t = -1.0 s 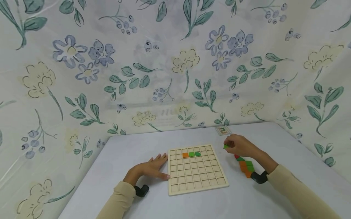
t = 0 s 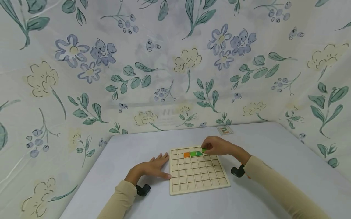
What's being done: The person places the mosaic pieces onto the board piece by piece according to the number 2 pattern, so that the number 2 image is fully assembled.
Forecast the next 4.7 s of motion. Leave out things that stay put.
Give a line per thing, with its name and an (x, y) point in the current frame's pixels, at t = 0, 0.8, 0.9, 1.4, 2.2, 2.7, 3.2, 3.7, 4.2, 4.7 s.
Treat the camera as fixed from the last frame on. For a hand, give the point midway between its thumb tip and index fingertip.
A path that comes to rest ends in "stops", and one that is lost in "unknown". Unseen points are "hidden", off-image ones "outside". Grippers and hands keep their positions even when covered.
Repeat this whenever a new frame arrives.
light green square tile: (204, 151) (199, 157) stops
right hand: (194, 151) (189, 156) (189, 156) (190, 158) (191, 158) (191, 159) (194, 156) (216, 148) (231, 151) (230, 159)

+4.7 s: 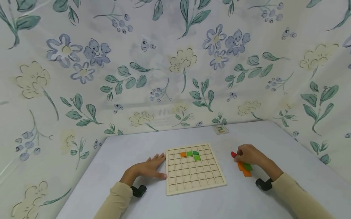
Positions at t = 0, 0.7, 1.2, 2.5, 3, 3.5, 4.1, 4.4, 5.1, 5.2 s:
dark green quarter-circle tile: (238, 157) (238, 155) (238, 152) (208, 155) (201, 156) (197, 159) (198, 163) stops
right hand: (226, 158) (225, 158) (224, 154) (198, 157) (190, 157) (187, 161) stops

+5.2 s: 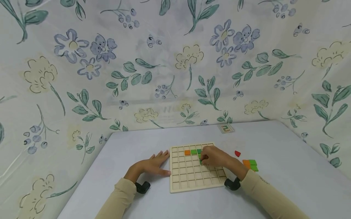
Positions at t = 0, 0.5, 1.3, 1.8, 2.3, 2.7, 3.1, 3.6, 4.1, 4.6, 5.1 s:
light green square tile: (253, 162) (253, 162) (253, 162) (253, 162) (253, 162) (253, 162) (252, 163) (253, 162) (252, 162) (252, 159) (250, 153)
right hand: (192, 162) (196, 157) (231, 151) (241, 155) (241, 157) (241, 158) (241, 161) (240, 161) (239, 161) (240, 159) (237, 154)

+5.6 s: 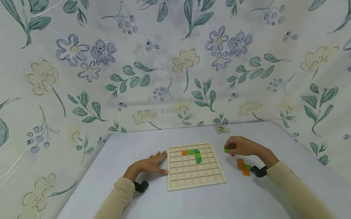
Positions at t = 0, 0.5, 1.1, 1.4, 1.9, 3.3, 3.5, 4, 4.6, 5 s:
light green square tile: (227, 150) (211, 150) (196, 156) (192, 157) (192, 160) stops
right hand: (217, 151) (201, 151) (187, 157) (183, 158) (182, 160) (182, 163) (182, 163) (182, 161) (197, 148) (218, 147)

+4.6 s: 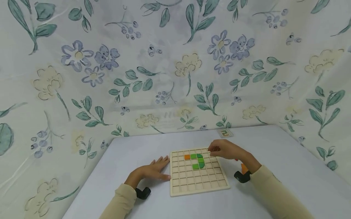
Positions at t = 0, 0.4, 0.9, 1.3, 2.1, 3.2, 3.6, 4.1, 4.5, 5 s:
red quarter-circle tile: (237, 158) (237, 158) (237, 158) (237, 157) (236, 157) (226, 154) (218, 154) (203, 157) (194, 158) (190, 162)
right hand: (200, 152) (221, 151) (224, 156) (226, 157) (225, 157) (217, 156) (208, 156) (193, 158) (186, 159) (181, 164)

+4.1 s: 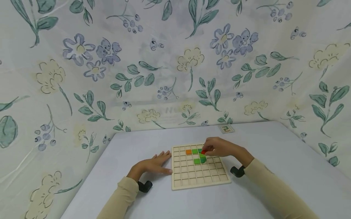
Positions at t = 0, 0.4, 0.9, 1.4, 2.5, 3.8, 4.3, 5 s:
red quarter-circle tile: (204, 152) (196, 154) (191, 157) (190, 160) (189, 164) (191, 162) stops
right hand: (194, 153) (187, 155) (182, 159) (181, 162) (181, 164) (244, 158) (243, 165) (242, 167)

